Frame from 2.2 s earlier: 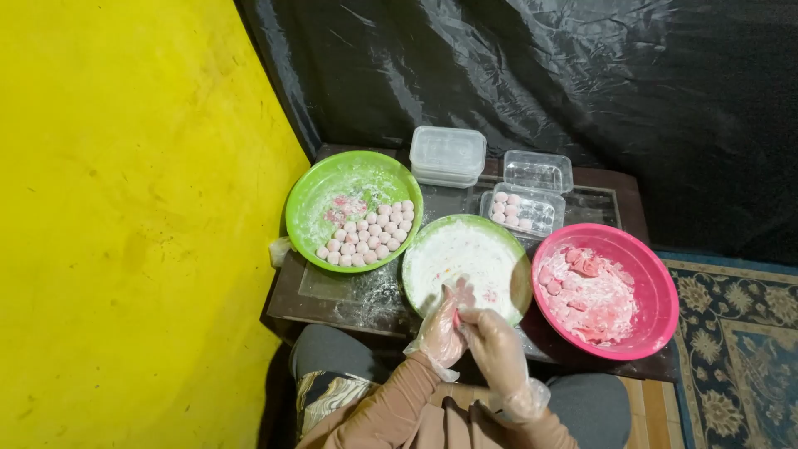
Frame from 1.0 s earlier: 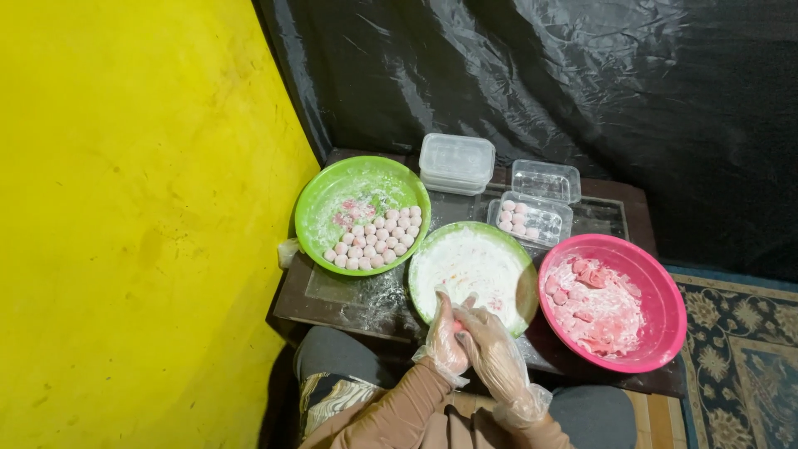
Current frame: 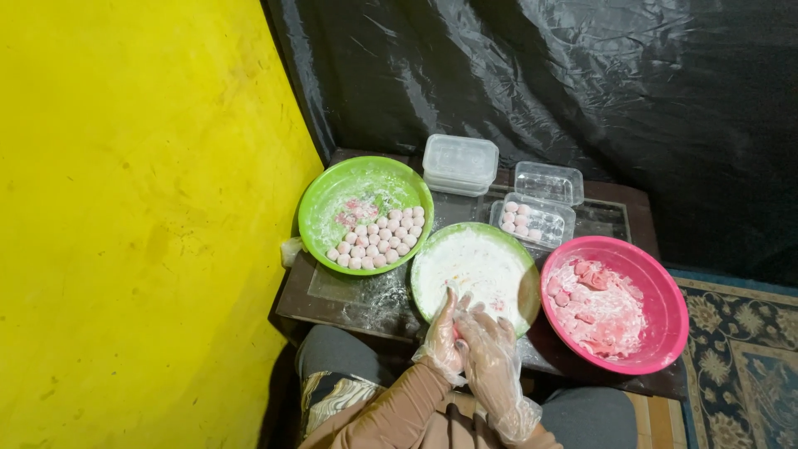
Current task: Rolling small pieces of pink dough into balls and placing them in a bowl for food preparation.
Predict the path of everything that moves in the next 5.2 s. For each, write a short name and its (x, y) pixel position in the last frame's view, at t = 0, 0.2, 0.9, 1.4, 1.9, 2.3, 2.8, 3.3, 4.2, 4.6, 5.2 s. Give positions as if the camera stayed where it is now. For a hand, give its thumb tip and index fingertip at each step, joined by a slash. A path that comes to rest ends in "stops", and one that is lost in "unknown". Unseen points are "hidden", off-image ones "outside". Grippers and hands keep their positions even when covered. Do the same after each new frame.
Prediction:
left hand: (449, 288)/(474, 293) (442, 306)/(482, 300) (439, 299)/(489, 286) (410, 321)/(448, 284) (416, 292)/(490, 283) (409, 303)/(457, 262) (403, 286)/(480, 266) (418, 285)/(452, 248) (414, 323)/(420, 277) (406, 289)/(469, 255) (413, 311)/(420, 270)
right hand: (464, 336)/(455, 326) (475, 328)/(468, 320) (472, 308)/(491, 272) (436, 338)/(438, 293) (468, 303)/(484, 266) (430, 337)/(446, 292) (454, 302)/(473, 262) (412, 325)/(425, 280) (425, 320)/(443, 279) (442, 297)/(459, 260) (442, 302)/(457, 264)

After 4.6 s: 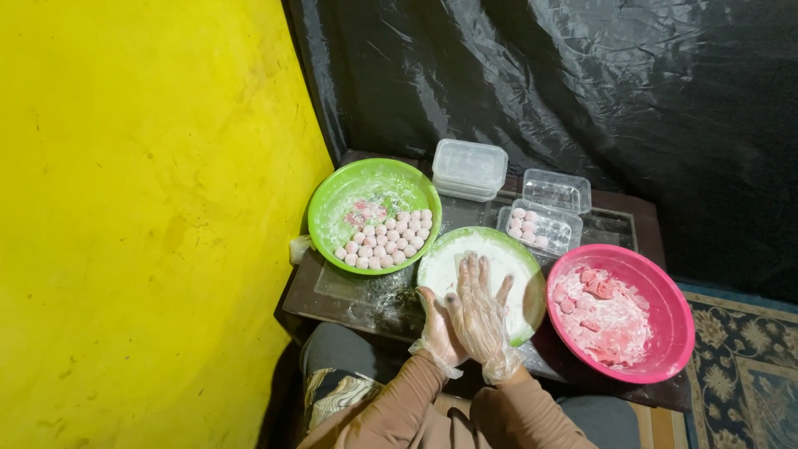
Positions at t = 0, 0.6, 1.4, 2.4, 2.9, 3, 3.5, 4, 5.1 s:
pink dough ball: hidden hidden hidden hidden (455, 318) (460, 318) (484, 309) (463, 314) hidden
left hand: (415, 286)/(477, 256) (421, 309)/(428, 269) (412, 325)/(418, 281) (439, 298)/(453, 264) (419, 283)/(483, 278) (415, 286)/(476, 274) (455, 320)/(447, 291) (436, 310)/(414, 284) (448, 332)/(430, 302)
right hand: (450, 297)/(467, 260) (449, 301)/(465, 265) (429, 315)/(441, 279) (468, 298)/(464, 265) (462, 314)/(458, 301) (455, 317)/(458, 307) (476, 310)/(477, 306) (476, 323)/(480, 303) (451, 311)/(453, 295)

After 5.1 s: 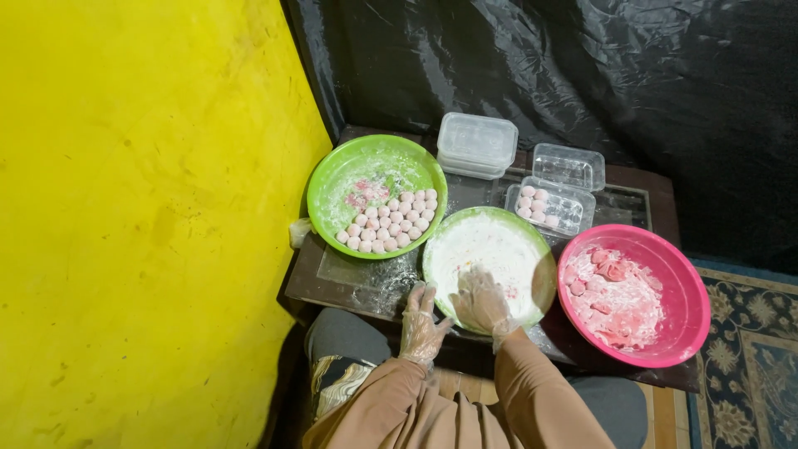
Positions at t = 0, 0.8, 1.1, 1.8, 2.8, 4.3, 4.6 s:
pink dough ball: hidden hidden (490, 290) hidden (558, 205) stops
left hand: (453, 316)/(434, 286) (453, 316)/(435, 287) (450, 316)/(435, 283) (453, 297)/(445, 274) (453, 276)/(438, 254) (458, 282)/(441, 258) (461, 284)/(445, 259)
right hand: (456, 295)/(458, 278) (489, 283)/(487, 278) (484, 293)/(488, 295) (489, 286)/(490, 272) (551, 210)/(557, 206) (545, 253)/(537, 256) (633, 311)/(609, 282)

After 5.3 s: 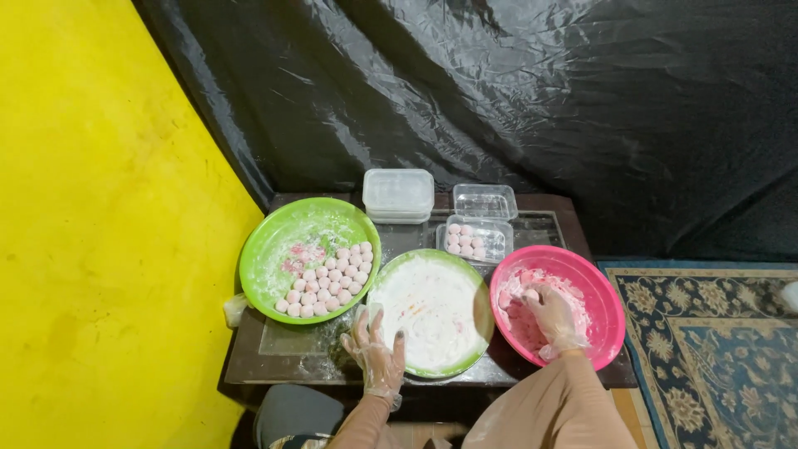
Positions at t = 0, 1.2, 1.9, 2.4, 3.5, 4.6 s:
pink dough piece: (531, 296) (452, 326) (459, 329) (462, 337) (455, 335) (443, 321)
left hand: (401, 329)/(381, 309) (447, 327)/(458, 324) (450, 332)/(452, 332) (460, 338)/(465, 346) (444, 328)/(454, 332) (457, 338)/(456, 324)
right hand: (529, 296)/(527, 286) (448, 334)/(450, 308) (456, 320)/(450, 313) (467, 308)/(463, 319) (458, 310)/(451, 324) (456, 323)/(456, 308)

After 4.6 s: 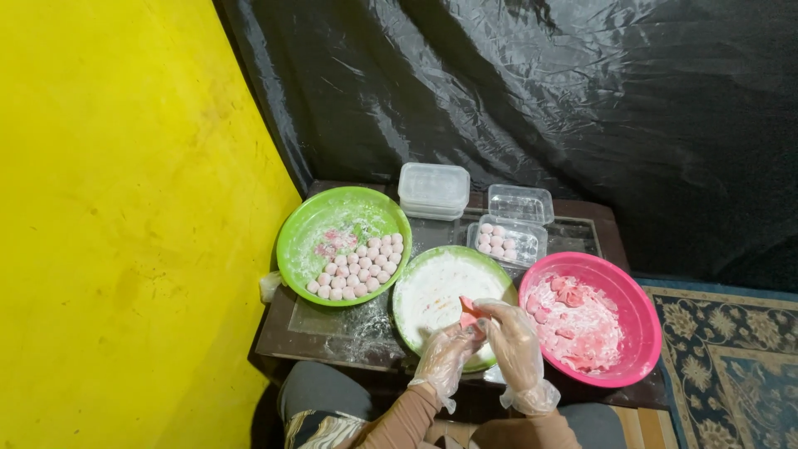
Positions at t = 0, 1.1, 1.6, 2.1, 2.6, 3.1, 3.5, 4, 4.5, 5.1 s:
pink dough piece: (469, 314) (469, 321) (479, 334) (472, 319) (463, 324) (481, 328) (473, 335) (481, 331) (477, 333) (465, 322)
left hand: (481, 332)/(481, 319) (468, 323)/(465, 312) (471, 326)/(473, 326) (461, 320)/(469, 326) (463, 326)/(459, 315) (474, 331)/(485, 335) (465, 333)/(477, 341) (471, 345)/(480, 349) (462, 339)/(471, 340) (467, 323)/(476, 328)
right hand: (483, 317)/(484, 303) (465, 332)/(476, 305) (490, 306)/(479, 320) (471, 320)/(472, 302) (485, 343)/(476, 306) (475, 332)/(470, 316) (469, 348)/(461, 314) (480, 319)/(477, 344) (478, 318)/(472, 319) (466, 335)/(463, 304)

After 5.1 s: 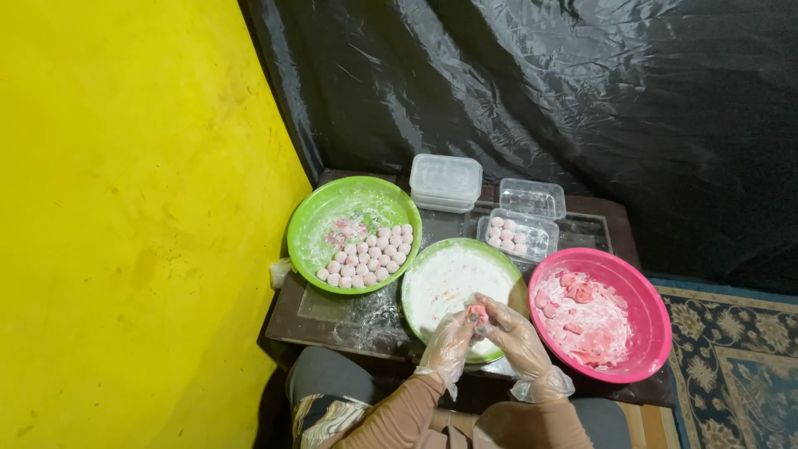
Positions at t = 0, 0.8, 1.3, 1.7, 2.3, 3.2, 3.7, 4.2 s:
pink dough piece: (478, 313) (487, 316) (470, 311) (482, 312) (497, 323) (481, 316) (491, 318) (497, 328)
left hand: (480, 314)/(488, 320) (455, 330)/(465, 321) (480, 317)/(481, 304) (475, 321)/(479, 319) (496, 337)/(505, 335) (478, 316)/(483, 312) (484, 321)/(497, 327) (487, 319)/(492, 348)
right hand: (479, 326)/(476, 296) (498, 297)/(487, 302) (492, 323)/(484, 286) (478, 318)/(475, 287) (502, 297)/(494, 299) (485, 325)/(485, 298) (488, 314)/(480, 313) (509, 301)/(494, 306)

